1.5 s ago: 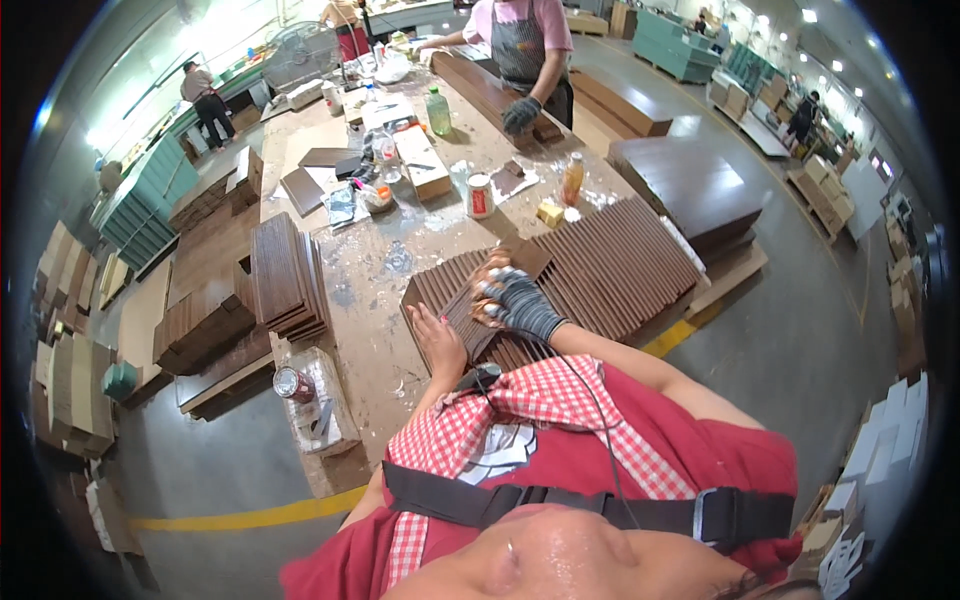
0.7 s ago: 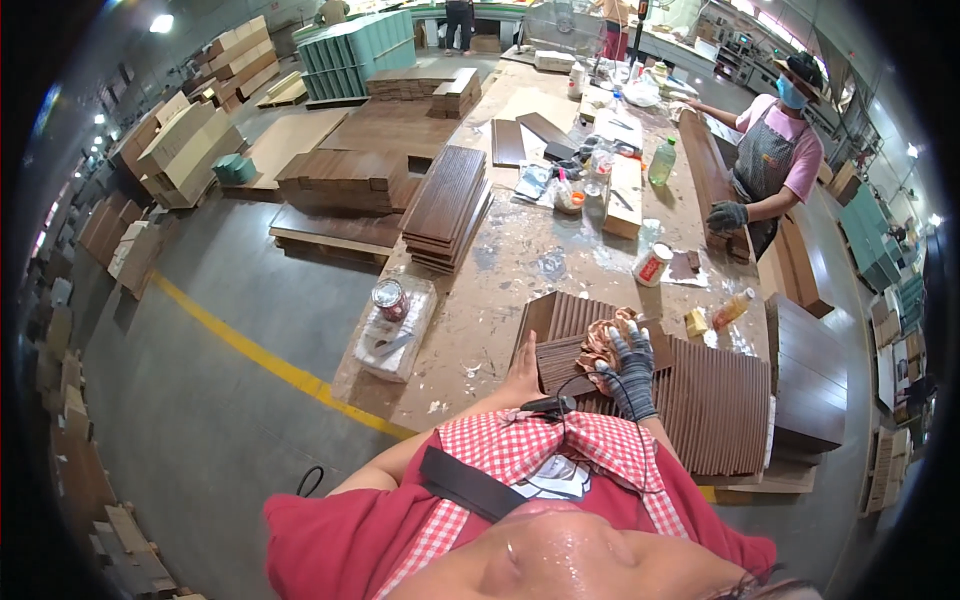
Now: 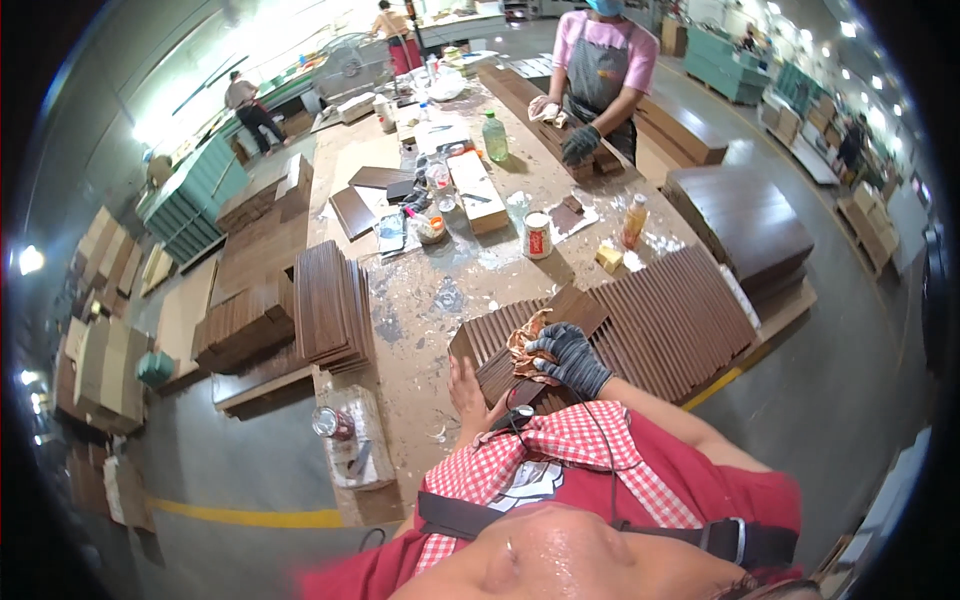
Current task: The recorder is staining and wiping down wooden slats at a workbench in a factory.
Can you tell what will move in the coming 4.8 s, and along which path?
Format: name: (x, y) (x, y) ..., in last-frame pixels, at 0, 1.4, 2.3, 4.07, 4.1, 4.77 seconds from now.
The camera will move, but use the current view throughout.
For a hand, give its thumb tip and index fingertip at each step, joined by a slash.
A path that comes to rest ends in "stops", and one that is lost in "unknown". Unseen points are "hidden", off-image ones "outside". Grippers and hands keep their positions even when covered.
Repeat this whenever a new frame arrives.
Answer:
brown wooden slat: (537, 348) (553, 329) (547, 335) (538, 344) stops
left hand: (508, 389)/(465, 358) (509, 372)/(503, 353) (526, 382)/(525, 369) (475, 363)/(457, 344) stops
right hand: (535, 364)/(532, 346) (528, 374)/(517, 342) (530, 382)/(519, 342) (521, 364)/(519, 328) (521, 363)/(520, 327) (522, 357)/(533, 316)

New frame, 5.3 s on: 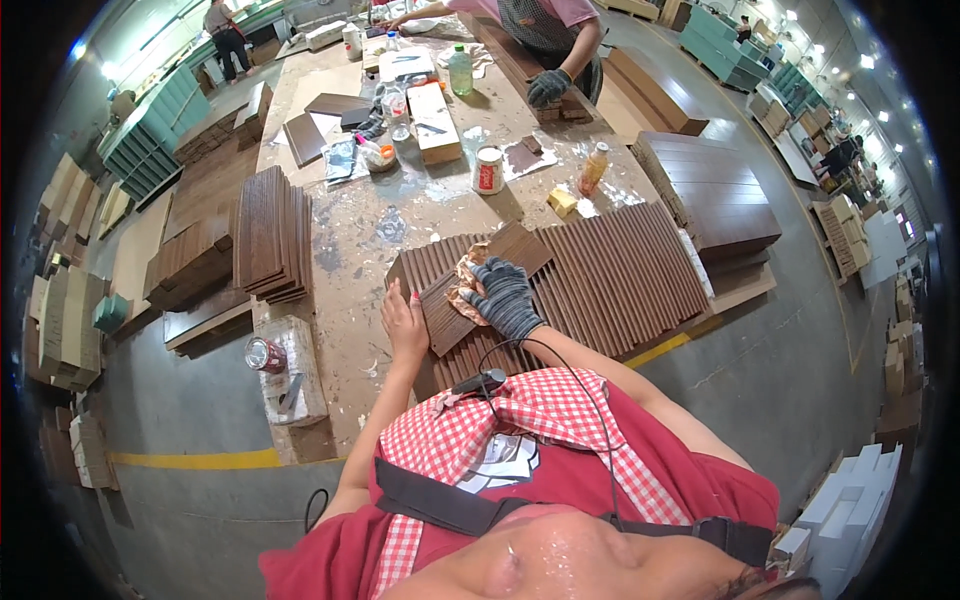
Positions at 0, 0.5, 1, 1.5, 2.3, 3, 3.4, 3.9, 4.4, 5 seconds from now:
stained rag: (470, 280) (509, 243) (507, 234) (523, 239) (532, 243) (532, 243) (530, 241) (529, 241) (524, 229) (529, 231)
left hand: (413, 297)/(395, 280) (410, 299)/(396, 282) (411, 298)/(394, 280) (410, 297)/(395, 281) (226, 294)/(210, 274) (329, 275)/(305, 261) (428, 292)/(386, 270) (455, 345)/(389, 304) (418, 302)/(378, 300) (408, 307)/(390, 303)
right hand: (463, 290)/(477, 270) (503, 234)/(502, 236) (507, 218)/(496, 227) (515, 235)/(521, 234) (528, 247)/(541, 225) (534, 247)/(541, 231) (534, 243)/(537, 230) (528, 250)/(533, 230) (528, 223)/(529, 213) (526, 224)/(520, 225)

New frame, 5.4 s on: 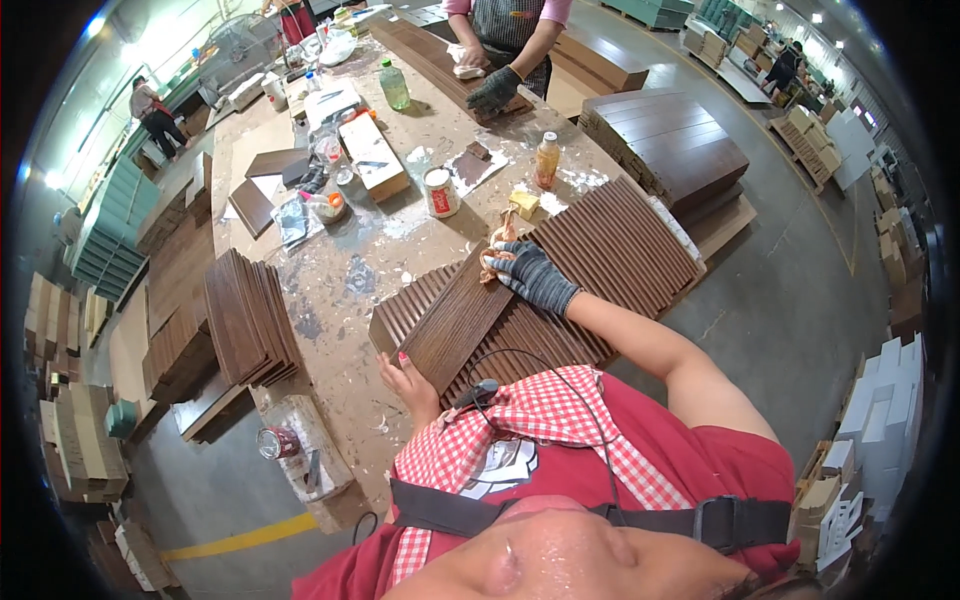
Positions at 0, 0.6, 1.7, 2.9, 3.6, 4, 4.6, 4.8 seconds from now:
stained rag: (495, 252) (494, 247) (542, 132) (573, 134) (603, 144) (627, 146) (552, 144) (553, 142)
small bottle of amber liquid: (546, 162) (546, 162) (549, 169) (550, 154) (580, 171) (591, 117) (555, 174) (556, 173)
left hand: (402, 355)/(384, 354) (376, 334)/(352, 330) (411, 361)/(383, 362) (410, 359)/(386, 361) (409, 353)/(386, 355) (410, 357)/(386, 358) (414, 363)/(388, 364) (414, 364)/(390, 364)
right hand: (500, 271)/(486, 258) (499, 263)/(495, 244) (541, 128)/(543, 125) (570, 125)/(570, 127) (603, 133)/(601, 121) (634, 118)/(628, 123) (551, 148)/(550, 143) (550, 144)/(550, 138)

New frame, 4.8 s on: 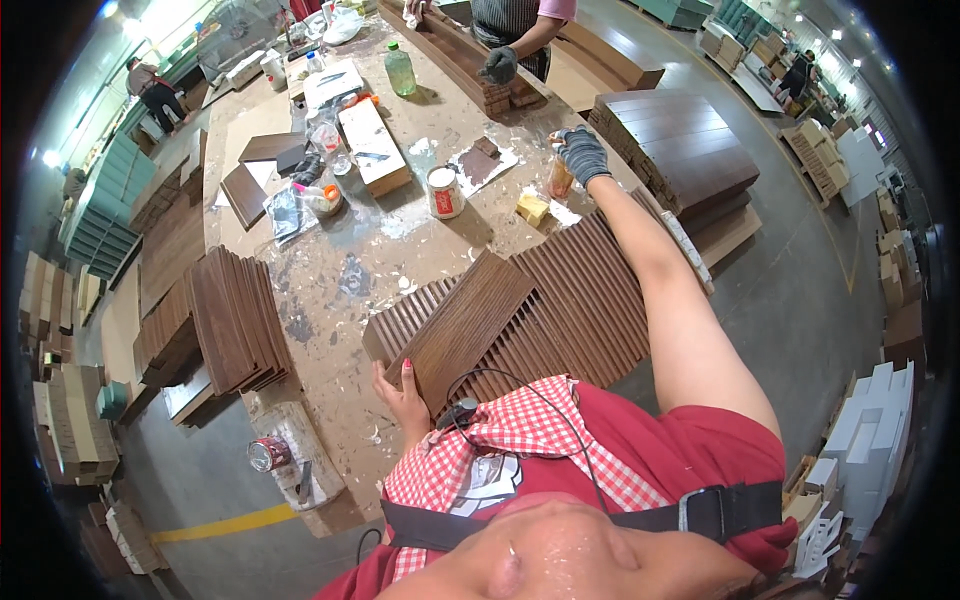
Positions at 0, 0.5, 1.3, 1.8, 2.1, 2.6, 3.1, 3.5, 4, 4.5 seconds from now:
stained rag: (558, 141) (471, 233) (458, 282) (459, 279) (461, 277) (461, 279) (435, 309) (500, 265) (512, 258) (512, 234)
left hand: (404, 364)/(381, 362) (400, 349)/(379, 348) (412, 351)/(387, 348) (415, 350)/(390, 347) (423, 341)/(393, 342) (414, 341)/(392, 338) (396, 348)/(387, 339) (390, 348)/(384, 338) (401, 360)/(391, 351) (408, 356)/(395, 343)
right hand: (556, 143)/(556, 137) (462, 243)/(457, 241) (459, 305)/(454, 289) (462, 303)/(456, 291) (466, 295)/(458, 286) (460, 290)/(466, 256) (438, 338)/(427, 322) (495, 284)/(489, 280) (507, 274)/(506, 260) (519, 242)/(506, 251)

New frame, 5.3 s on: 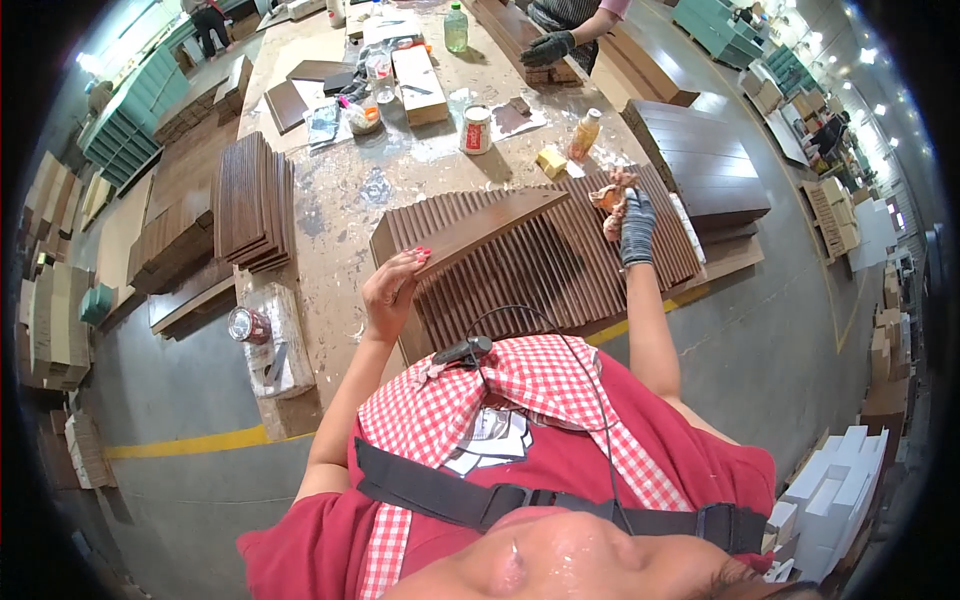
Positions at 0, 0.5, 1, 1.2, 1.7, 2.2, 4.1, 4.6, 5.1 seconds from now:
brown wooden slat: (483, 229) (468, 249) (484, 236) (478, 236) (480, 240) (482, 239) (450, 234) stops
stained rag: (614, 199) (666, 189) (416, 236) (410, 240) (408, 243) (409, 239) (493, 165) stops
left hand: (417, 273)/(420, 265) (411, 309)/(419, 297) (414, 270)/(386, 255) (408, 271)/(390, 257) (406, 275)/(393, 256) (407, 273)/(394, 255) (396, 256)/(386, 244) stops
right hand: (627, 187)/(618, 194) (677, 183)/(664, 163) (424, 254)/(412, 239) (420, 262)/(407, 243) (423, 262)/(411, 249) (422, 259)/(411, 247) (498, 178)/(490, 168) stops

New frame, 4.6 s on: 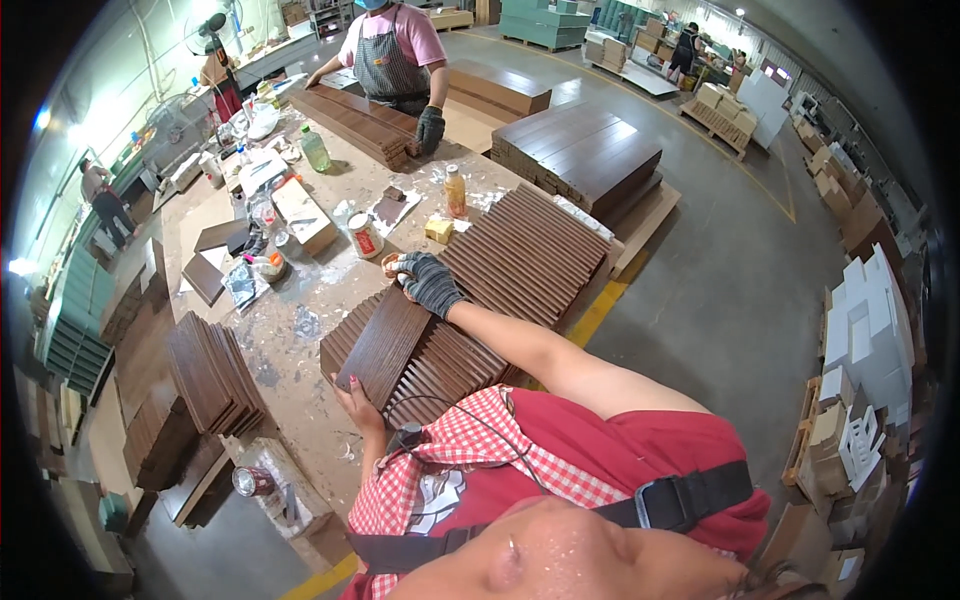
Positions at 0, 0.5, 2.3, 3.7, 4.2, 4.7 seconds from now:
brown wooden slat: (389, 339) (387, 342) (408, 318) (416, 318) (414, 319) (407, 347)
stained rag: (394, 267) (393, 266) (477, 221) (462, 246) stops
left hand: (349, 379)/(336, 372) (350, 382)/(337, 373) (378, 378)/(359, 358) (375, 380)/(369, 368) (370, 367)/(366, 364) (343, 393)/(350, 386)
right hand: (402, 277)/(392, 269) (405, 278)/(394, 269) (466, 218)/(462, 199) (460, 240)/(454, 245) (473, 253)/(467, 246) (472, 253)/(466, 249)

